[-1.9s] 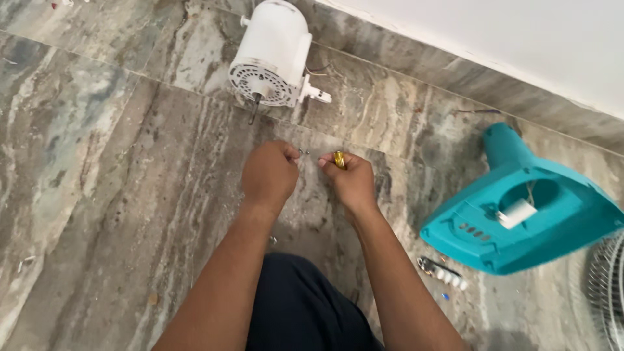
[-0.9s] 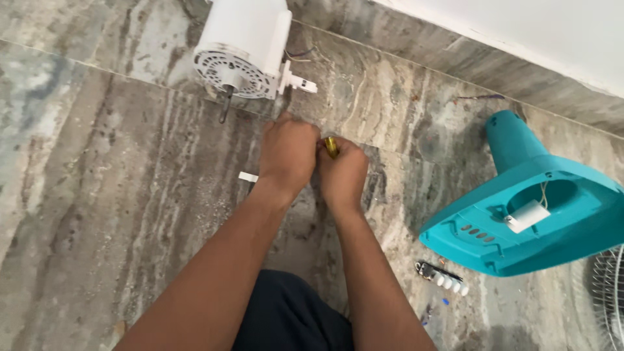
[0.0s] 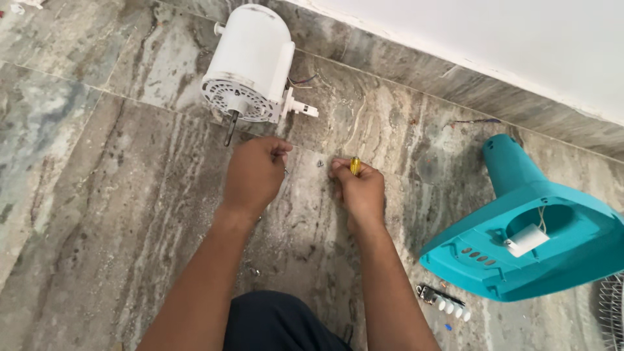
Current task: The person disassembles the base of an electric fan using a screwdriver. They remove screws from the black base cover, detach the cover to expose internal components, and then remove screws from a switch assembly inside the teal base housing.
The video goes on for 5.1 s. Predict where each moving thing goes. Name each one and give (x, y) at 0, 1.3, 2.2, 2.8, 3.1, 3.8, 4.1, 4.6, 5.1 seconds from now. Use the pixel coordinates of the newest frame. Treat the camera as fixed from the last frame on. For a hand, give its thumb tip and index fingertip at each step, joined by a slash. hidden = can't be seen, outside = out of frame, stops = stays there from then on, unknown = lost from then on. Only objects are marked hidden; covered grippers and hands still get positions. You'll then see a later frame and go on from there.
yellow-handled screwdriver: (355, 167) (444, 204) (529, 316) (543, 309) (550, 290) (541, 288) (534, 298) (543, 300) (551, 306)
switch assembly with four white buttons: (445, 302) (445, 302) (436, 306) (476, 296) (484, 285) (483, 273) (482, 277) (509, 289) (516, 298)
left hand: (282, 155)/(289, 145) (395, 179)/(390, 155) (414, 303)/(424, 292) (445, 273)/(446, 275) (458, 266)/(460, 268) (474, 291)/(485, 250) (470, 290)/(480, 252) (496, 306)/(517, 272) (493, 313)/(505, 278)
right hand: (335, 165)/(332, 165) (422, 202)/(412, 194) (505, 323)/(505, 301) (517, 320)/(512, 286) (519, 287)/(517, 280) (516, 287)/(508, 273) (504, 306)/(497, 264) (502, 303)/(517, 265) (509, 317)/(522, 283)

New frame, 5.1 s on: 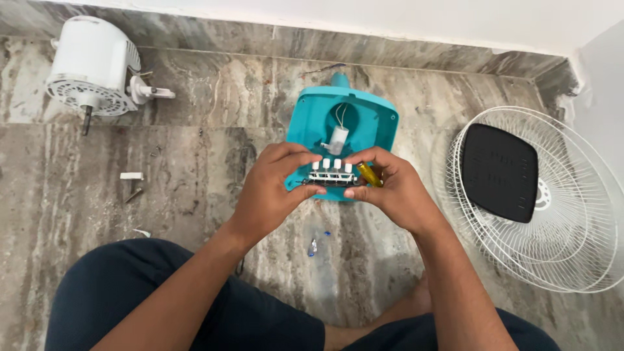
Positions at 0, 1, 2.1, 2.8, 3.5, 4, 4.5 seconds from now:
yellow-handled screwdriver: (370, 175) (368, 178) (367, 189) (362, 195) (369, 180) (372, 188) (380, 187)
switch assembly with four white buttons: (331, 175) (332, 175) (332, 189) (329, 192) (338, 179) (341, 188) (348, 186)
left hand: (320, 192)/(317, 161) (320, 192)/(319, 162) (326, 208)/(330, 175) (323, 209)/(329, 178) (327, 275)/(321, 235) (337, 301)/(331, 265) (332, 304)/(323, 274)
right hand: (346, 196)/(346, 166) (347, 194)/(346, 164) (345, 206)/(341, 175) (337, 210)/(334, 180) (342, 195)/(345, 168) (344, 204)/(347, 176) (352, 204)/(355, 176)

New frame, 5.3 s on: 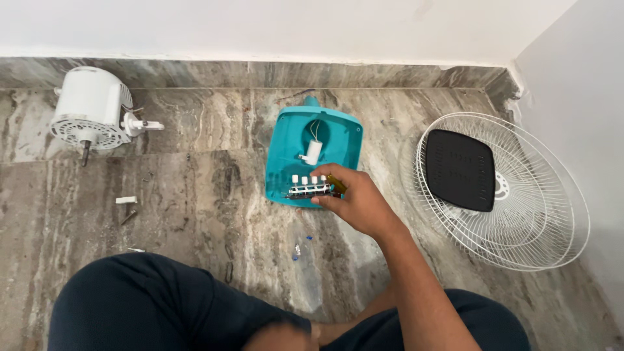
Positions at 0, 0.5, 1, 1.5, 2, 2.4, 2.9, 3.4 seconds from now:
switch assembly with four white buttons: (310, 188) (305, 183) (300, 182) (305, 179) (304, 180) (301, 181) (303, 185) (302, 178)
left hand: (310, 289)/(300, 269) (302, 196)/(302, 167) (295, 193)/(295, 169) (295, 192)/(292, 166) (295, 195)/(294, 163) (292, 193)/(296, 169) (297, 199)/(300, 168) (292, 190)/(290, 163)

